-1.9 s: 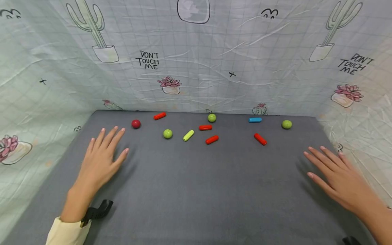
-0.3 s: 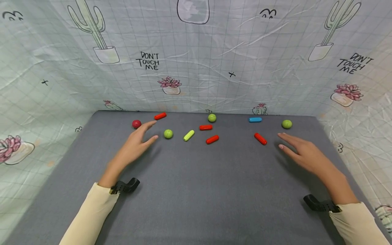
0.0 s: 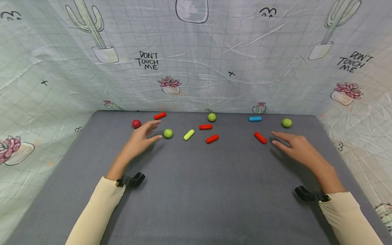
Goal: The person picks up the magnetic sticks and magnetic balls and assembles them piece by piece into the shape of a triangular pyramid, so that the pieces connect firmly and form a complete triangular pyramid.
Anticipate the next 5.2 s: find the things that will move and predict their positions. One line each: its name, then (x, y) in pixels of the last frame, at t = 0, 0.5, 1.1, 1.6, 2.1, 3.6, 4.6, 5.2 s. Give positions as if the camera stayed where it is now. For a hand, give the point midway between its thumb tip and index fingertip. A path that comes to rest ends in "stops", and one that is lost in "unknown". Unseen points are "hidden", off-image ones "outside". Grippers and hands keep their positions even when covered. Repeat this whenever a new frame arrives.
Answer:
green magnetic ball: (168, 133) (168, 133) (167, 132) (167, 131) (166, 132) (188, 123) (220, 123) (225, 124)
red magnetic stick: (260, 137) (260, 137) (260, 137) (260, 136) (260, 136) (252, 129) (245, 127) (244, 127)
left hand: (160, 130) (166, 131) (167, 133) (166, 131) (166, 132) (187, 124) (221, 123) (227, 124)
right hand: (272, 138) (266, 139) (261, 139) (262, 138) (262, 137) (254, 131) (247, 128) (245, 128)

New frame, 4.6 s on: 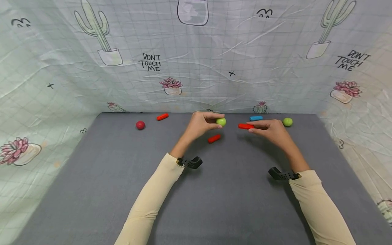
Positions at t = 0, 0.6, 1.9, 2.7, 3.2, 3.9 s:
green magnetic ball: (221, 122) (226, 123) (231, 127) (232, 128) (232, 133) (231, 134)
red magnetic stick: (246, 126) (245, 126) (245, 128) (245, 130) (243, 136) (242, 137)
left hand: (222, 122) (228, 123) (232, 127) (233, 128) (233, 133) (227, 133)
right hand: (248, 127) (246, 127) (246, 129) (246, 130) (246, 136) (245, 137)

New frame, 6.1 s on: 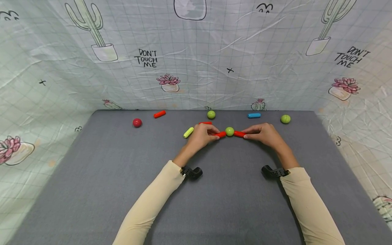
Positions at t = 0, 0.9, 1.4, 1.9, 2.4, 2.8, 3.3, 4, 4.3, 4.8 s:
green magnetic ball: (230, 131) (230, 131) (231, 129) (234, 134) (236, 134) (238, 137) (243, 141) stops
red magnetic stick: (240, 134) (240, 134) (237, 137) (236, 144) (227, 140) (229, 141) (232, 142) stops
red magnetic stick: (220, 135) (221, 135) (222, 134) (225, 134) (230, 127) (233, 128) (238, 132) stops
left hand: (218, 136) (220, 137) (221, 135) (223, 132) (224, 132) (228, 141) (230, 141) (211, 110) (214, 113) (213, 114)
right hand: (243, 135) (243, 135) (241, 137) (234, 134) (235, 134) (236, 137) (241, 142) stops

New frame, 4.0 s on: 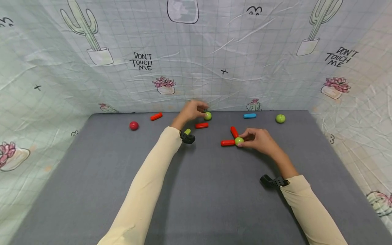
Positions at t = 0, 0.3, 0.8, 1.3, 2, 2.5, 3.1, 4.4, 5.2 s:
green magnetic ball: (208, 116) (208, 116) (207, 116) (206, 116) (211, 117) (212, 122) (213, 134) (216, 141) (216, 140)
left hand: (207, 112) (210, 114) (209, 115) (208, 114) (212, 117) (213, 124) (214, 136) (216, 141) (217, 140)

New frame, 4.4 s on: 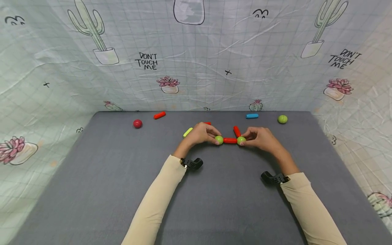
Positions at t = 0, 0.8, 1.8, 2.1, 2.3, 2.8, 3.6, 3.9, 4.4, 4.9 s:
red magnetic stick: (237, 131) (237, 132) (238, 135) (238, 135) (239, 136) stops
right hand: (241, 143) (240, 142) (251, 136) (252, 136) (253, 135) (255, 124) (256, 115) (256, 116) stops

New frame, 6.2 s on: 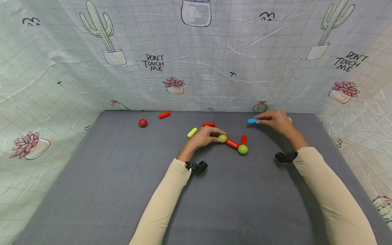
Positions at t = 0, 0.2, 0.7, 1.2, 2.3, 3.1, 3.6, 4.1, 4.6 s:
blue magnetic stick: (254, 121) (251, 123) (242, 128) (235, 130) (231, 133) stops
right hand: (256, 121) (253, 122) (243, 127) (236, 130) (232, 131) (232, 132) (233, 133) (241, 131) (250, 135)

